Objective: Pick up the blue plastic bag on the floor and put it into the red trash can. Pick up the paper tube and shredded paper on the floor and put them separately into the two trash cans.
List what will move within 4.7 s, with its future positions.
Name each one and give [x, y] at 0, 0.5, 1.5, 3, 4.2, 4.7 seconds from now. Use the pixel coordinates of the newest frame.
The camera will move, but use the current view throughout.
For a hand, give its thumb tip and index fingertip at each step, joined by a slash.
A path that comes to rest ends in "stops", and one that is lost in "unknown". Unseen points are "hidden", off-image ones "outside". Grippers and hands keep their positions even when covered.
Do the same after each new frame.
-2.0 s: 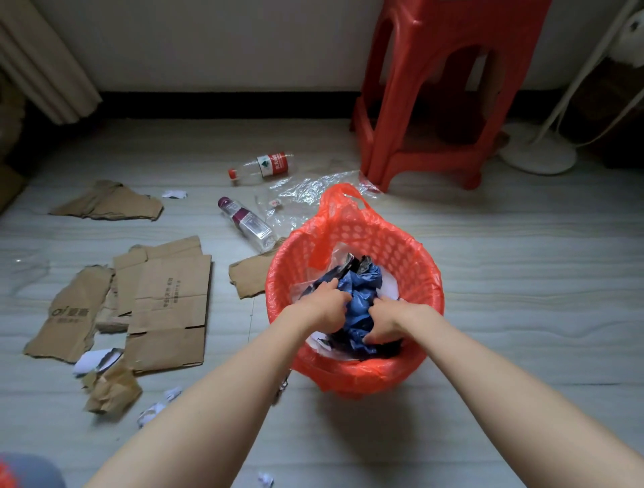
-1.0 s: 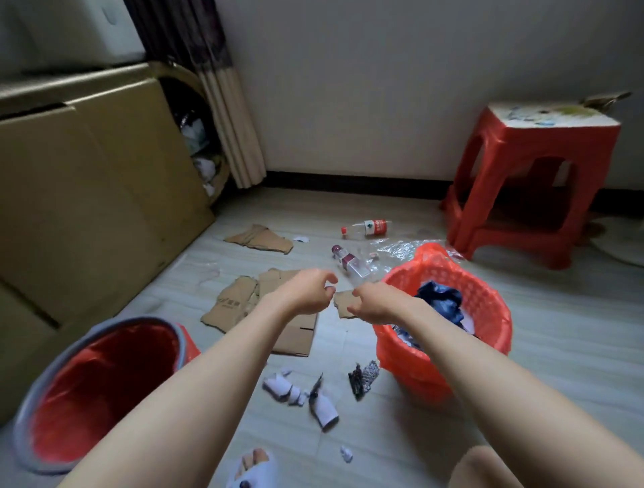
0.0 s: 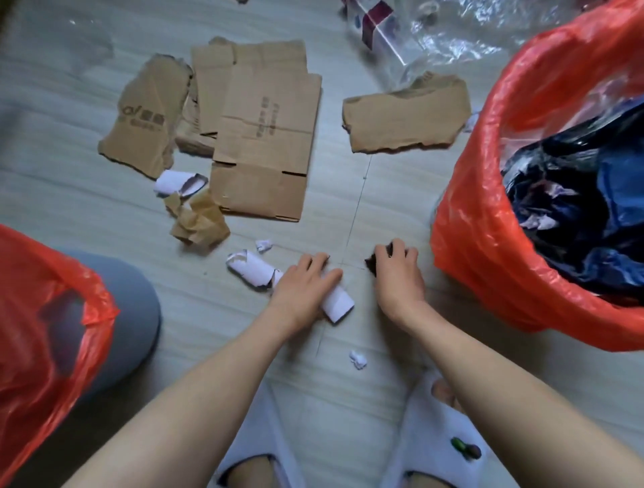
black plastic scrap: [374, 262] [367, 325] [353, 343] hidden outside outside
torn white paper tube: [252, 268] [252, 268] [255, 255] [186, 304] [470, 130] [562, 121]
small white paper scrap: [358, 359] [358, 359] [353, 380] hidden hidden hidden
left hand: [318, 300]/[336, 268] [295, 288]/[313, 284] [289, 326]/[280, 276] [229, 288]/[241, 287] [574, 127]/outside [638, 241]/[577, 222]
right hand: [381, 265]/[381, 249] [372, 327]/[372, 326] [361, 349]/[351, 338] [281, 249]/[276, 246] outside outside

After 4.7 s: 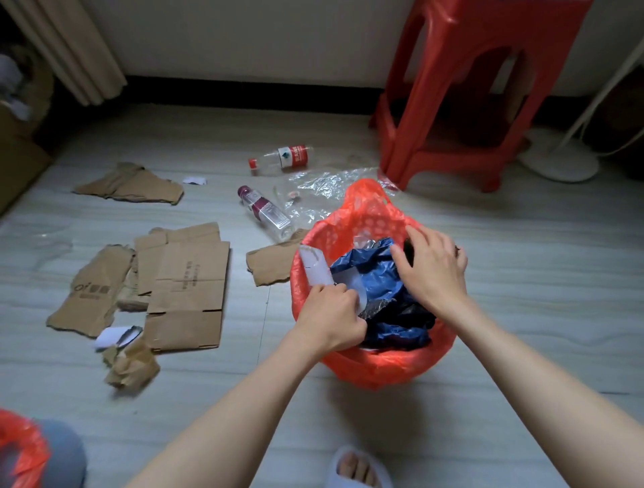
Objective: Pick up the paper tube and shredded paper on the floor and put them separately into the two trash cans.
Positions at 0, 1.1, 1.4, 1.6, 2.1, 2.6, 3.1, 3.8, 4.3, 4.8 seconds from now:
blue plastic bag: [380, 282] [379, 263] [380, 284] [372, 285] [379, 285] stops
black plastic scrap: [410, 250] hidden hidden hidden [400, 289] stops
white paper tube with notched end: [258, 419] [258, 419] [258, 419] [258, 419] [258, 419] [258, 419] [258, 419] [258, 419] [245, 412] [240, 371]
torn white paper tube: [315, 266] [323, 276] [329, 256] [325, 250] [352, 237] [242, 217] outside hidden hidden hidden
crumpled brown tape: [131, 366] [131, 366] [131, 366] [131, 366] [131, 366] [131, 366] [131, 366] [131, 366] [131, 366] [144, 362]
left hand: [358, 315]/[352, 309] [323, 281]/[334, 273] [325, 270]/[335, 254] [320, 269]/[325, 250] [334, 263]/[357, 246] [241, 241]/[218, 195] outside outside [164, 397]/[163, 379] [159, 375]/[146, 349]
right hand: [394, 243]/[408, 223] [352, 315]/[349, 267] [340, 329]/[347, 288] [337, 324]/[344, 290] [373, 219]/[379, 254] [248, 213]/[247, 206] outside [125, 361]/[137, 334] [236, 413]/[243, 390] [228, 361]/[229, 344]

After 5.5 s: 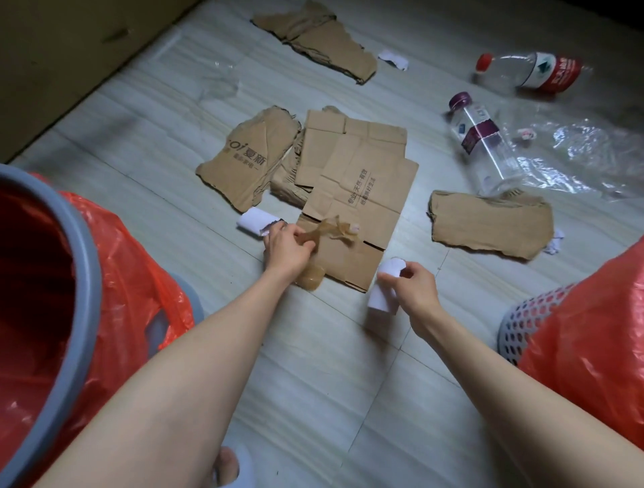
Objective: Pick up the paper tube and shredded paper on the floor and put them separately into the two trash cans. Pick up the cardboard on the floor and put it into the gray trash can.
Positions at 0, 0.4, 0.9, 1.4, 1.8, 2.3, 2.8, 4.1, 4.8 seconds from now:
white paper tube with notched end: [385, 285] [378, 304] [470, 294] [526, 370] [548, 305] outside hidden hidden hidden
crumpled brown tape: [322, 247] [322, 250] [583, 143] outside stops
large flattened cardboard box: [357, 204] [357, 204] [357, 204] [357, 204] [357, 204] [357, 204] [357, 204] [365, 199] [351, 52]
torn corrugated cardboard piece: [288, 179] [288, 179] [288, 179] [288, 179] [288, 179] [288, 179] [288, 179] [303, 116] hidden
left hand: [311, 242]/[303, 236] [295, 238]/[300, 227] [578, 139]/outside outside [587, 248]/[568, 189] outside [177, 150]/[202, 144] [289, 149]/[282, 139] unknown
right hand: [380, 274]/[388, 268] [382, 292]/[383, 297] [487, 280]/[469, 275] [544, 352]/[539, 344] [562, 301]/[598, 299] [47, 261]/[39, 276] [304, 243]/[291, 254] [399, 208]/[398, 195] unknown

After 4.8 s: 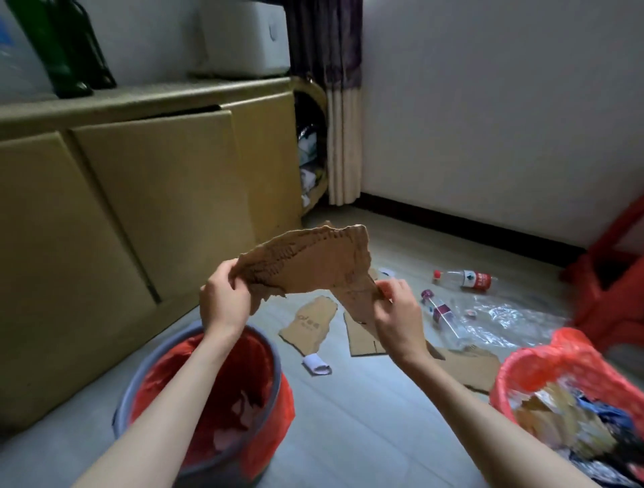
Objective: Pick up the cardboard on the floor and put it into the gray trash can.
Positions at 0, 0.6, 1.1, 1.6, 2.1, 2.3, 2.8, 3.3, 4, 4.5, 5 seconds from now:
large flattened cardboard box: [364, 305] [265, 288] [227, 289] [200, 300] [182, 346] [181, 341] [195, 395] [208, 399] [232, 422] [227, 433] [228, 437]
torn corrugated cardboard piece: [302, 261] [193, 351] [171, 390] [182, 449] [182, 449] [182, 449] [182, 449] [182, 449] hidden hidden hidden
left hand: [234, 275]/[241, 258] [152, 367]/[155, 360] [134, 409]/[140, 410] [130, 383]/[124, 376] [141, 352]/[122, 339] [139, 348]/[119, 336] [163, 387]/[141, 361] [201, 356]/[198, 349] [218, 408]/[207, 392] [225, 421]/[214, 396] [214, 417]/[207, 402]
right hand: [375, 294]/[369, 292] [297, 291]/[295, 283] [265, 290]/[257, 283] [241, 296]/[237, 291] [224, 335]/[219, 326] [228, 338]/[226, 323] [243, 356]/[242, 359] [271, 374]/[262, 333] [271, 377]/[254, 336] [270, 378]/[253, 337] [266, 370]/[252, 334]

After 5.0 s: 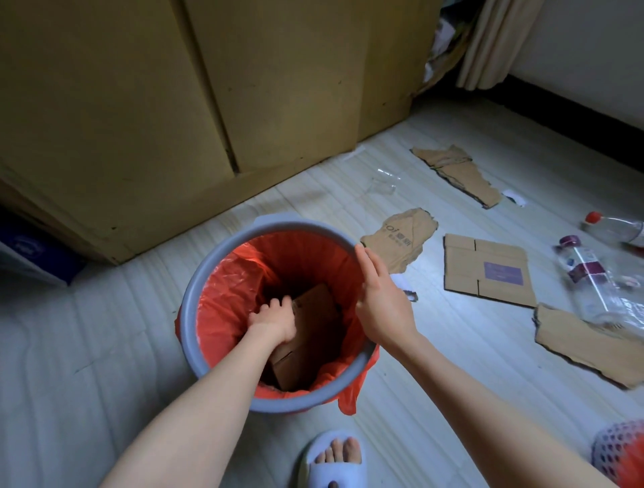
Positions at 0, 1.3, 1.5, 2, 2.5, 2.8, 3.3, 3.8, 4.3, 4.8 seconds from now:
short white paper tube: [406, 291] [406, 291] [406, 291] [416, 288] [414, 291] [401, 293] [398, 301] [397, 272] [398, 279] [406, 272]
torn cardboard piece with logo: [401, 238] [401, 238] [401, 238] [401, 238] [401, 238] [401, 238] [401, 238] [407, 234] [408, 232] [419, 233]
plain oblong torn cardboard piece: [590, 345] [594, 347] [565, 357] [506, 366] [495, 301] [487, 298] [489, 304] [485, 305] [482, 306] [481, 308]
small flattened box with purple label: [489, 270] [489, 270] [489, 270] [489, 270] [489, 270] [489, 270] [495, 258] stops
left hand: [293, 314]/[286, 295] [423, 303]/[426, 284] [412, 298]/[416, 276] [413, 300]/[399, 261] [413, 292]/[395, 272] [399, 282]/[375, 265] [401, 290]/[363, 274] [391, 263]/[373, 268] [396, 264]/[374, 267] [394, 257]/[382, 253]
right hand: [369, 291]/[357, 241] [527, 339]/[545, 325] [505, 342]/[513, 335] [496, 357]/[517, 340] [490, 284]/[499, 288] [489, 282]/[501, 285] [492, 289]/[522, 280] [490, 291]/[532, 280] [490, 290]/[509, 294] [488, 292]/[507, 297]

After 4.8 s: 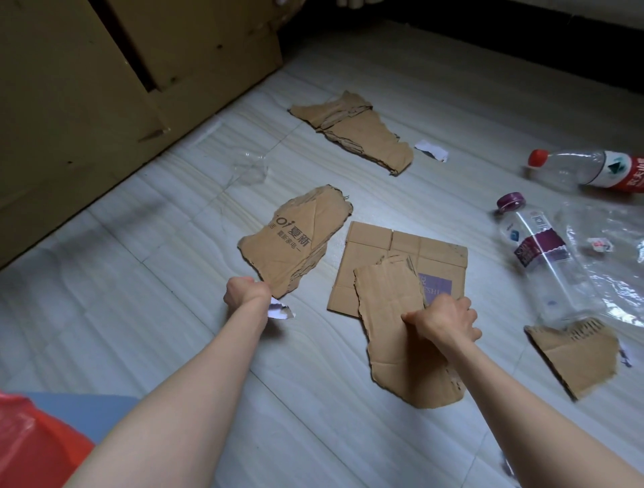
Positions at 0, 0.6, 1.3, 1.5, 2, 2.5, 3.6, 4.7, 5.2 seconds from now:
short white paper tube: [279, 310] [293, 330] [275, 341] [266, 346] hidden hidden hidden outside outside
torn cardboard piece with logo: [296, 238] [291, 237] [330, 250] [307, 283] hidden hidden hidden hidden hidden
plain oblong torn cardboard piece: [404, 330] [404, 329] [407, 332] [419, 369] hidden hidden hidden outside outside
small flattened box with purple label: [402, 254] [404, 257] [377, 334] stops
left hand: [264, 286]/[251, 281] [315, 300]/[285, 272] [282, 275]/[278, 268] [247, 261]/[258, 254] unknown
right hand: [406, 311]/[435, 308] [405, 310]/[437, 306] [418, 308]/[413, 312] [440, 327]/[428, 337] unknown

